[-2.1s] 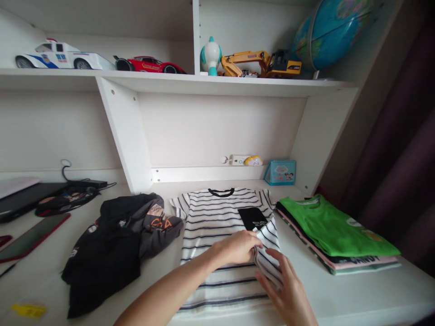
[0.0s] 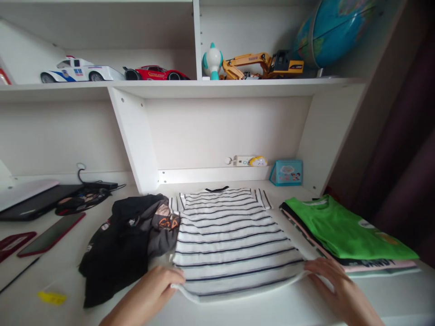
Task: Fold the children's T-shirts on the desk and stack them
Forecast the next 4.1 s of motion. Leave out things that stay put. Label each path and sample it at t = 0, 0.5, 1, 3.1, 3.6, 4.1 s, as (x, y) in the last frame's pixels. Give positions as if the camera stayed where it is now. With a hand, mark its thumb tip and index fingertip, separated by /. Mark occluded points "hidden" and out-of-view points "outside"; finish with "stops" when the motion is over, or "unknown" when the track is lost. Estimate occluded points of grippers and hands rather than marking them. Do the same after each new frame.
black-and-white striped T-shirt: (230, 235) (230, 237) (230, 237) (241, 238) stops
left hand: (174, 287)/(188, 284) (200, 259)/(206, 247) (199, 217)/(195, 207) (212, 183)/(211, 182) (214, 192)/(215, 189) (221, 210)/(216, 200)
right hand: (308, 272)/(304, 268) (282, 258)/(276, 247) (245, 241)/(240, 224) unknown

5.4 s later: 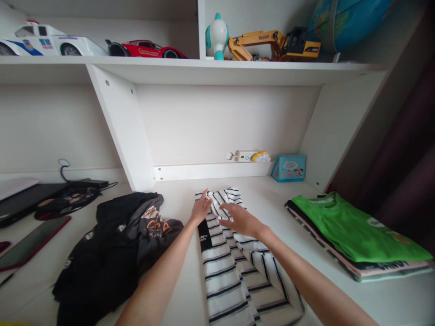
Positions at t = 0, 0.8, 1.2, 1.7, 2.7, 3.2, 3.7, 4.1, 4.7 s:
black-and-white striped T-shirt: (235, 249) (234, 247) (232, 241) (232, 240) (236, 250) (236, 250) (237, 256) (232, 233) (231, 231)
left hand: (211, 200)/(209, 193) (211, 205)/(214, 203) (209, 206)/(212, 202) (209, 205)/(211, 203) (247, 212)/(241, 199) outside/(259, 310) (207, 296)/(219, 281) (208, 208)/(206, 212) (206, 211)/(205, 208)

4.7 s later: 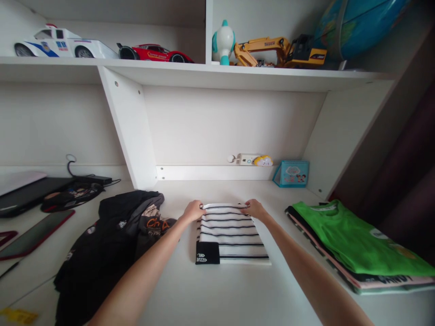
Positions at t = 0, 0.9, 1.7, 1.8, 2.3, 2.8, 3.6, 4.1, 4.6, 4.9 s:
black-and-white striped T-shirt: (229, 234) (241, 239) (252, 254) (252, 254) (252, 254) (264, 262) (373, 220) (354, 238) stops
dark gray CHINA print T-shirt: (152, 226) (152, 226) (152, 226) (152, 226) (152, 226) (152, 226) (152, 226) (152, 226) (156, 234) (160, 235)
left hand: (206, 212)/(204, 209) (224, 235)/(228, 227) (238, 241)/(233, 219) (236, 240)/(229, 216) (224, 240)/(219, 218) (233, 253)/(233, 240) (348, 233)/(337, 202) (302, 251)/(291, 221) (156, 213)/(157, 212) (158, 218)/(160, 209)
right hand: (241, 207)/(245, 207) (272, 238)/(263, 234) (252, 258)/(241, 236) (258, 240)/(253, 221) (272, 230)/(272, 223) (276, 239)/(276, 240) unknown

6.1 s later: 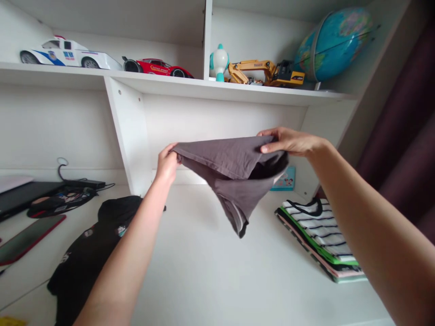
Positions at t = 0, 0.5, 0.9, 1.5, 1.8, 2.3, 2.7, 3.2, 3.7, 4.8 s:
dark gray CHINA print T-shirt: (235, 174) (190, 226) (196, 200) (224, 196) (213, 187) (217, 239) (217, 244) (217, 243) (218, 240) (223, 239)
left hand: (182, 151)/(185, 147) (210, 170)/(218, 167) (186, 154)/(189, 152) (141, 142)/(137, 150) (170, 149)/(173, 147) (165, 278)/(175, 269) (171, 211)/(176, 210) (194, 206)/(193, 206) (174, 195)/(174, 191) (178, 205)/(183, 199)
right hand: (258, 146)/(256, 144) (213, 190)/(215, 175) (234, 194)/(233, 195) (299, 153)/(300, 157) (277, 155)/(276, 157) (297, 261)/(286, 252) (259, 213)/(258, 217) (246, 205)/(245, 198) (257, 203)/(254, 198) (244, 205)/(241, 200)

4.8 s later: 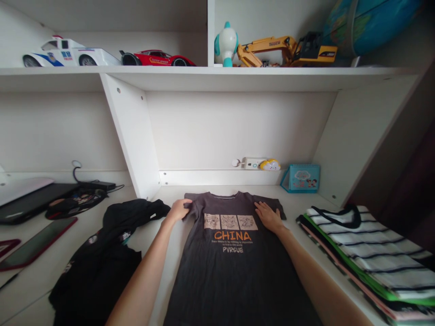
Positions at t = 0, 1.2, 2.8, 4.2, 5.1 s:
dark gray CHINA print T-shirt: (234, 248) (236, 249) (238, 226) (248, 255) (243, 257)
left hand: (184, 209)/(189, 202) (230, 233)/(231, 221) (165, 101)/(167, 108) (190, 210)/(186, 202) (179, 206)/(178, 200)
right hand: (257, 210)/(254, 204) (320, 309)/(326, 299) (392, 109)/(389, 115) (247, 318)/(240, 277) (194, 312)/(192, 310)

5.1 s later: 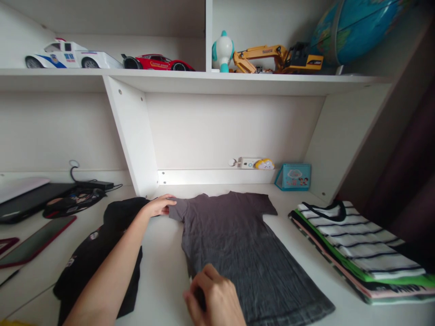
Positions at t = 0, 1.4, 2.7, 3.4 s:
dark gray CHINA print T-shirt: (238, 246) (238, 244) (226, 256) (225, 260)
left hand: (178, 203)/(176, 198) (219, 216)/(217, 207) (208, 203)/(206, 196) (212, 208)/(213, 202)
right hand: (193, 296)/(192, 294) (233, 292)/(223, 267) (224, 235)/(224, 222) (274, 312)/(256, 291)

